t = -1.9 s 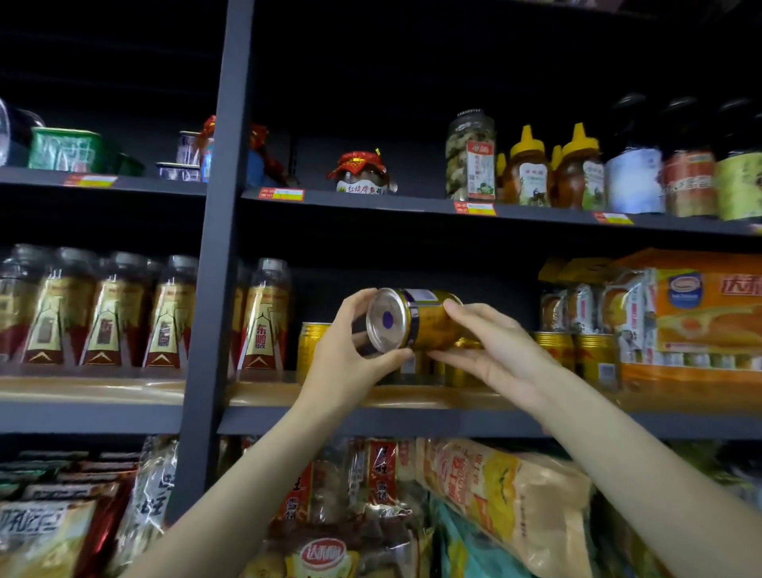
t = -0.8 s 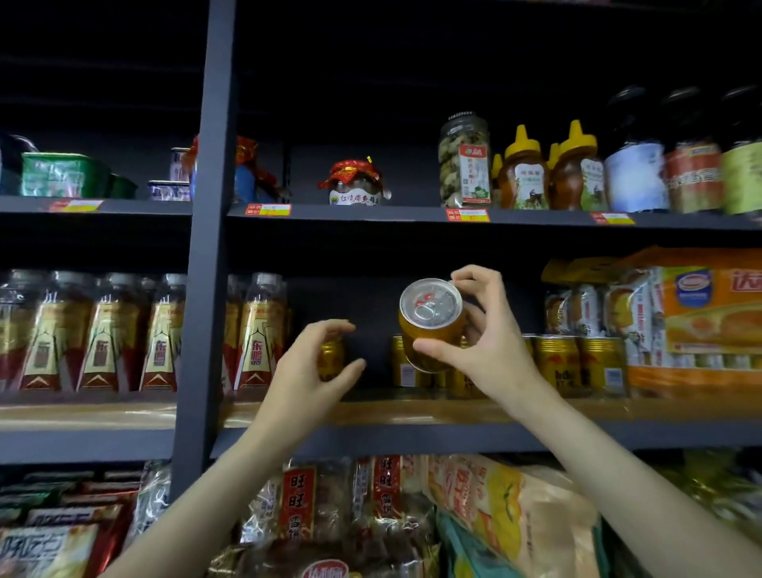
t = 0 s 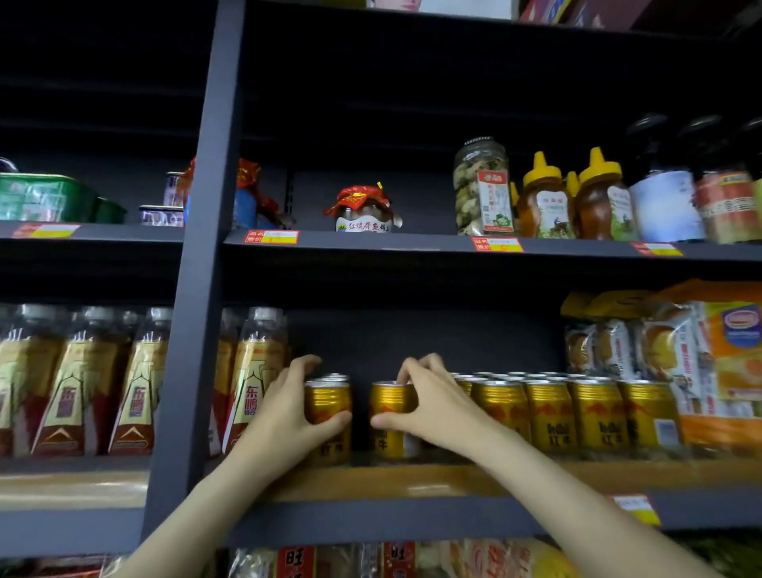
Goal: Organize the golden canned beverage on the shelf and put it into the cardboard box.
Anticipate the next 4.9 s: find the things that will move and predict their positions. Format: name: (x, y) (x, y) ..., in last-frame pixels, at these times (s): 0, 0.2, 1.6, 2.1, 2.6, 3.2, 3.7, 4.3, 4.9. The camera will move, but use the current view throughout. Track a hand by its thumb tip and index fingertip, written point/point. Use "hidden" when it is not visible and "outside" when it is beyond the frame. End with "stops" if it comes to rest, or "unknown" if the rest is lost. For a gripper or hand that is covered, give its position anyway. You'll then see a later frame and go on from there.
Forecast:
gold Red Bull can: (394, 420) (391, 418) (370, 421) (370, 421) (370, 421) (370, 421) (370, 421) (370, 421) hidden
gold Red Bull can: hidden hidden (442, 389) (407, 408) (419, 404) (444, 396) (461, 379) (395, 407) (372, 418)
left hand: (349, 410)/(324, 350) (352, 411)/(329, 369) (378, 403)/(372, 374) (415, 455)/(376, 369) (447, 440)/(393, 341) (428, 441)/(407, 364) (352, 407)/(350, 367) (345, 412)/(336, 387) (350, 409)/(340, 378)
right hand: (369, 416)/(393, 385) (384, 419)/(387, 378) (444, 348)/(437, 337) (435, 368)/(420, 362) (453, 377)/(435, 390) (451, 384)/(452, 352) (431, 419)/(460, 307) (370, 388)/(399, 357) (368, 423)/(368, 379)

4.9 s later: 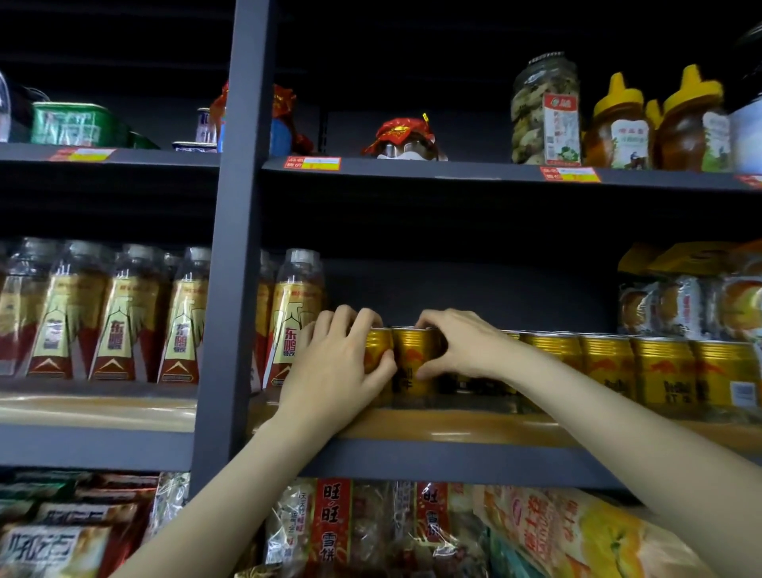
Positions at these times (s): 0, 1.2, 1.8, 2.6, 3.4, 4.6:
gold Red Bull can: hidden (484, 325) (476, 339) (490, 298) (495, 305) (524, 314)
left hand: (394, 351)/(380, 322) (392, 348)/(381, 320) (478, 364)/(452, 324) (511, 348)/(486, 233) (458, 324)/(440, 286) (388, 341)/(381, 322)
right hand: (409, 369)/(407, 326) (475, 324)/(458, 277) (508, 347)/(483, 273) (548, 283)/(498, 286) (551, 311)/(534, 266) (550, 267)/(519, 279)

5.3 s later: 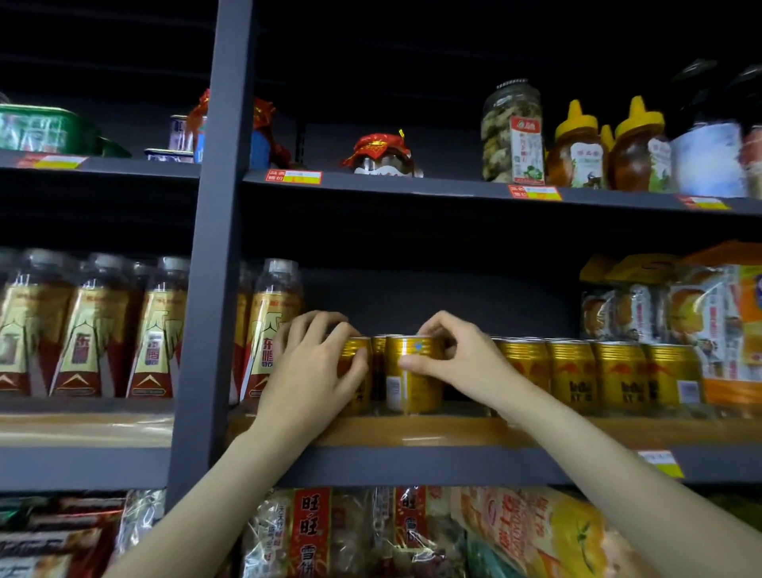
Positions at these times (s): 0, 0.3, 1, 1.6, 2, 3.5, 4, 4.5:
gold Red Bull can: hidden hidden hidden hidden (449, 371) (704, 491) hidden hidden
left hand: (364, 349)/(355, 342) (370, 354)/(363, 336) (376, 348)/(369, 325) (375, 355)/(370, 327) (374, 358)/(363, 333) outside/(729, 559) unknown
right hand: (396, 358)/(412, 336) (403, 374)/(403, 335) (439, 356)/(418, 318) (430, 331)/(413, 316) (434, 355)/(417, 321) (712, 446)/(647, 420) unknown

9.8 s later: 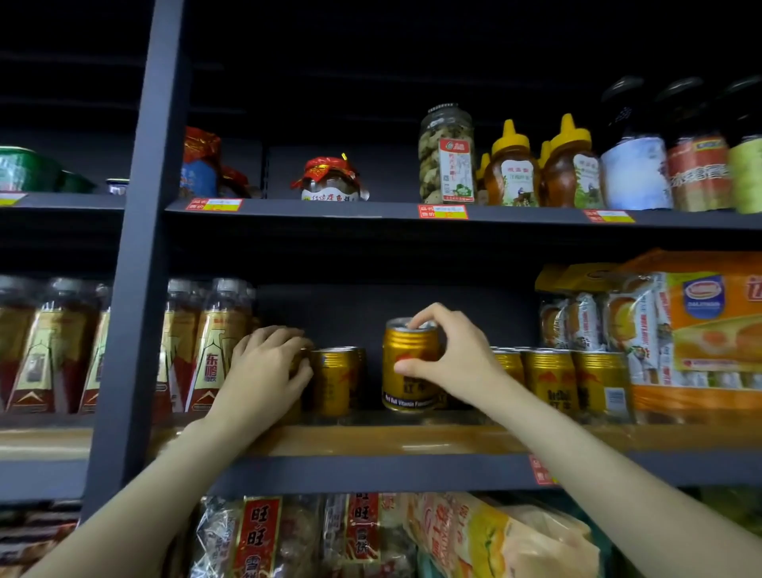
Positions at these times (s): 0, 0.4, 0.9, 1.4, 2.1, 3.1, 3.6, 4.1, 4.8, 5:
gold Red Bull can: (413, 365) (385, 385) stops
gold Red Bull can: (439, 384) (439, 384) (438, 380) (442, 374) (439, 338) (473, 357) outside hidden hidden hidden
left hand: (308, 358)/(311, 344) (307, 360)/(319, 353) (304, 359)/(316, 352) (305, 363)/(315, 353) (441, 362)/(430, 358) (476, 406)/(472, 372) outside unknown
right hand: (393, 358)/(409, 324) (386, 390)/(380, 349) (416, 376)/(431, 343) (417, 363)/(436, 334) (405, 277)/(426, 289) (443, 322)/(457, 316) outside unknown

